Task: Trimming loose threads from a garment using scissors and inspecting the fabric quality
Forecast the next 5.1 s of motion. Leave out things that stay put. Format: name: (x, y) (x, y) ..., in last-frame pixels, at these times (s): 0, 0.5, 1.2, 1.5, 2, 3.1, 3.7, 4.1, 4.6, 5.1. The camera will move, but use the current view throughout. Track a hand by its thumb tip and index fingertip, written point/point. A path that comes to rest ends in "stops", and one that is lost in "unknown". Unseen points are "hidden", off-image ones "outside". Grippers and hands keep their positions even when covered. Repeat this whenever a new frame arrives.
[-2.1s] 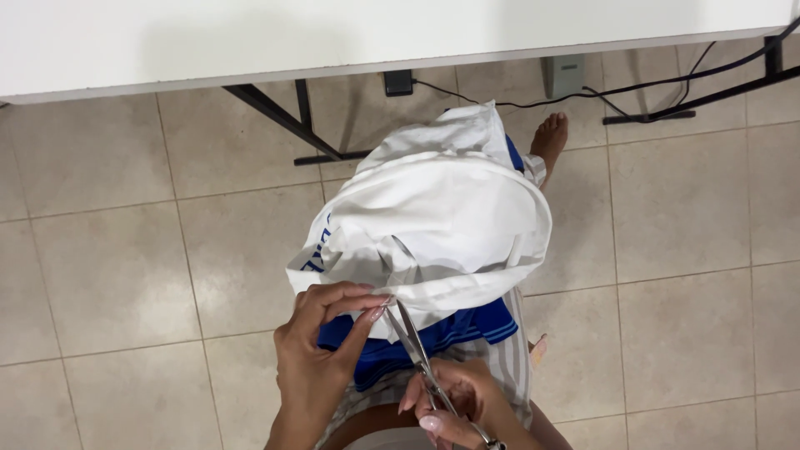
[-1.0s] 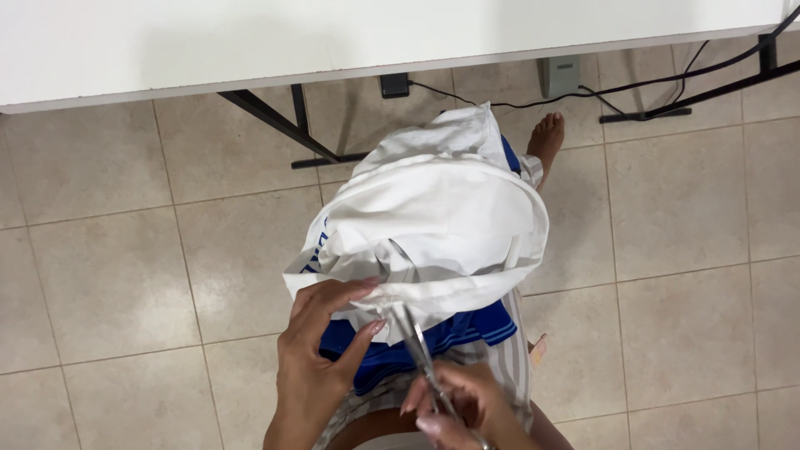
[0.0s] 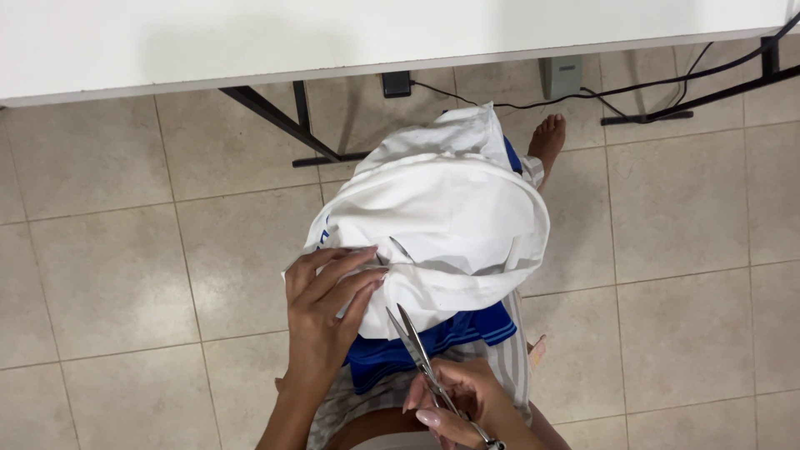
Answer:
metal scissors: (425, 369) (438, 371) (470, 347) (524, 335) (436, 368) (458, 369) (439, 357) (431, 369) (434, 367) (438, 369)
left hand: (380, 281)/(384, 273) (387, 313)/(396, 305) (388, 314)/(399, 301) stops
right hand: (413, 408)/(408, 407) (430, 417)/(419, 420) (455, 383)/(437, 383) (530, 340)/(499, 345) (424, 418)/(422, 415) (440, 407)/(426, 405) (425, 397)/(414, 400) (415, 411)/(407, 410) (420, 408)/(412, 411) (424, 416)/(418, 413)

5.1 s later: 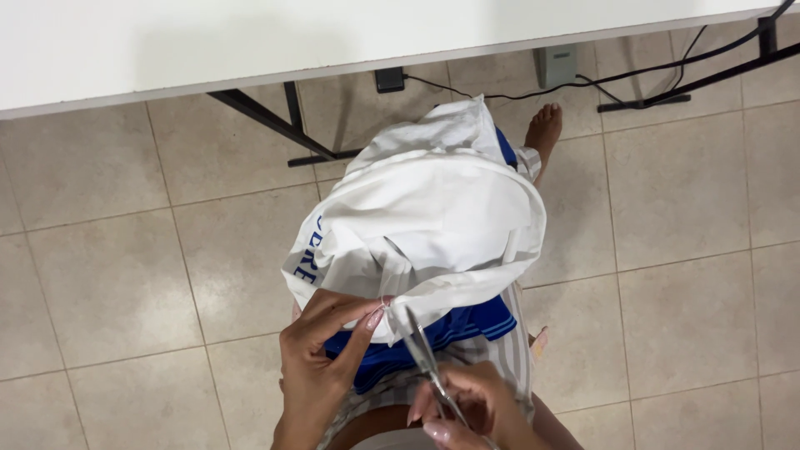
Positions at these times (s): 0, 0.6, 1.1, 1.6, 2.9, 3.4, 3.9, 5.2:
white and blue shirt: (420, 235) (424, 235) (423, 235) (422, 233) (422, 237) (430, 224) (398, 224) (416, 223)
metal scissors: (431, 373) (430, 375) (448, 365) (433, 362) (527, 360) outside hidden hidden
left hand: (382, 315)/(389, 300) (382, 314)/(387, 300) (379, 316)/(386, 301) (382, 315)/(389, 300) (380, 307)/(393, 291) (376, 292)/(380, 283) (351, 267)/(354, 258) (314, 269)/(324, 262)
right hand: (420, 419)/(414, 416) (421, 420)/(413, 420) (432, 405)/(424, 406) (423, 404)/(414, 410) (492, 382)/(489, 355) outside outside (419, 267)/(416, 270)

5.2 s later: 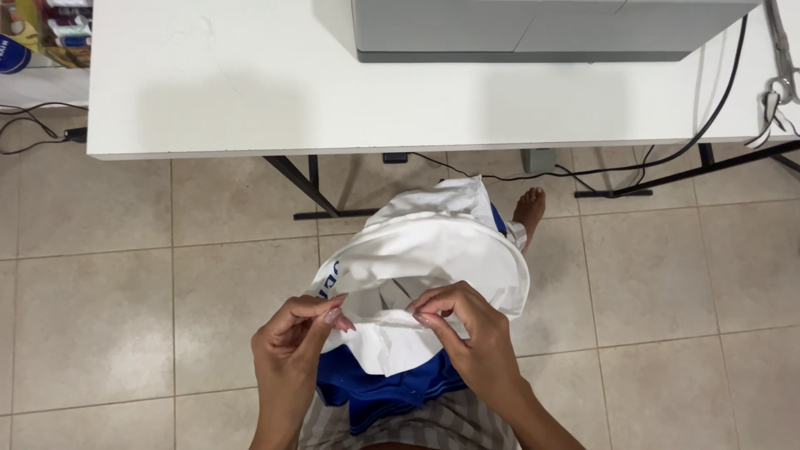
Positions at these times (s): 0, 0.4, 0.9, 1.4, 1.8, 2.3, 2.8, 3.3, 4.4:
left hand: (334, 311)/(342, 305) (358, 307)/(348, 268) (378, 334)/(377, 320) (361, 329)/(359, 319) (360, 327)/(361, 335) (345, 316)/(358, 309) (382, 335)/(375, 337) (386, 341)/(392, 333) (377, 340)/(380, 334)
right hand: (423, 314)/(421, 316) (414, 300)/(414, 305) (390, 332)/(385, 313) (386, 337)/(384, 326) (389, 334)/(389, 332) (395, 353)/(393, 339) (397, 353)/(395, 341) (399, 345)/(400, 337) (403, 342)/(403, 335)

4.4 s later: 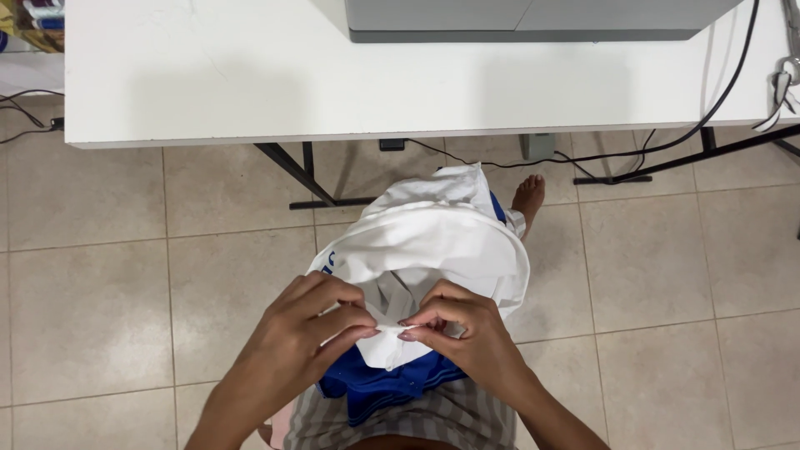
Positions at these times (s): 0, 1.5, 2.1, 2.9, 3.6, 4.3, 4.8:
left hand: (374, 335)/(377, 329) (387, 338)/(397, 307) (392, 344)/(398, 345) (373, 326)/(396, 310) (389, 330)/(401, 313) (394, 324)/(406, 306) (383, 310)/(403, 294)
right hand: (401, 336)/(400, 329) (426, 310)/(423, 311) (418, 301)/(417, 320) (431, 299)/(430, 313) (433, 296)/(431, 313) (437, 290)/(435, 304) (396, 323)/(396, 292)

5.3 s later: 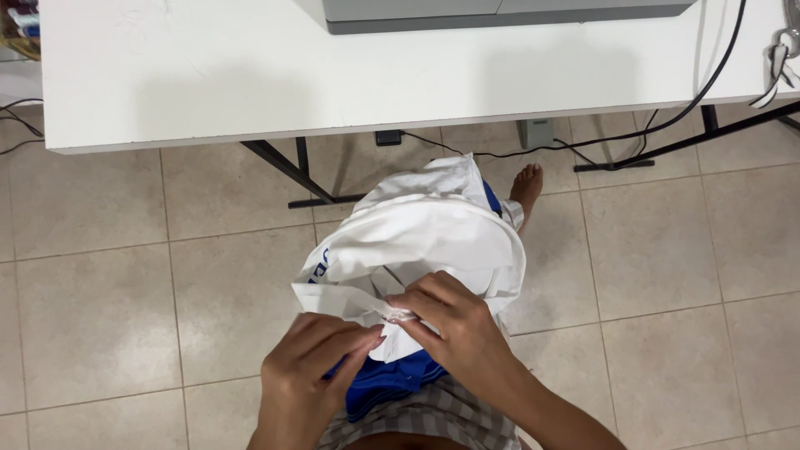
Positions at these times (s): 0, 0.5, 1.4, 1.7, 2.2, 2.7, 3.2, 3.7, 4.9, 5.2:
white and blue shirt: (419, 256) (416, 267) (410, 269) stops
left hand: (378, 341)/(378, 333) (374, 347)/(382, 360) (397, 373)/(399, 360) (388, 381)/(380, 397) (369, 384)/(387, 360) (392, 402)/(398, 394) (417, 424)/(420, 413) (389, 398)/(391, 392) (390, 381)/(385, 385) (395, 385)/(393, 379)
right hand: (398, 315)/(389, 301) (413, 350)/(416, 353) (419, 355)/(418, 362) (420, 352)/(421, 364) (416, 359)/(418, 369) (426, 389)/(424, 384) (410, 424)/(419, 423) (408, 402)/(399, 378) (403, 380)/(405, 384) (410, 379)/(405, 380)

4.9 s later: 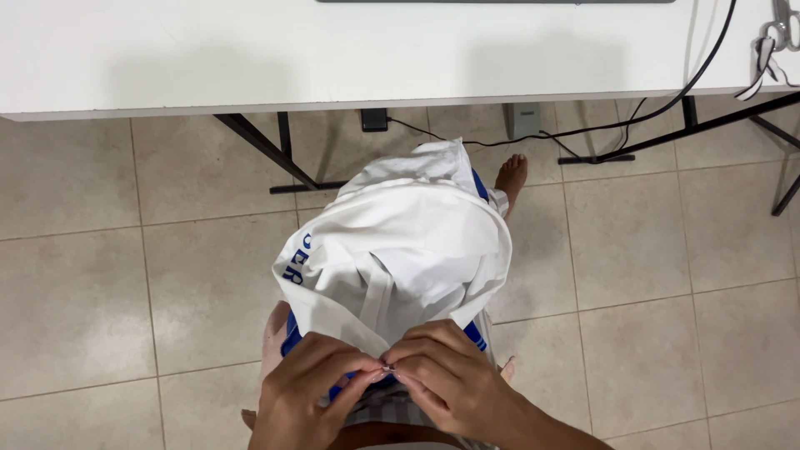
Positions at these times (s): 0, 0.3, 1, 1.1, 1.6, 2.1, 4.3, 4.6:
metal scissors: (780, 18) (780, 18) hidden hidden hidden hidden (776, 6) (680, 181)
left hand: (380, 369)/(375, 373) (386, 373)/(384, 367) (379, 373)/(390, 375) (380, 375)/(391, 379) (381, 381)/(389, 378) (382, 386)/(385, 377) unknown
right hand: (394, 368)/(396, 372) (401, 367)/(396, 368) (408, 383)/(409, 384) (397, 403)/(398, 390) (411, 383)/(406, 374) (401, 385)/(401, 376) (784, 37)/(781, 41) (688, 201)/(655, 203)

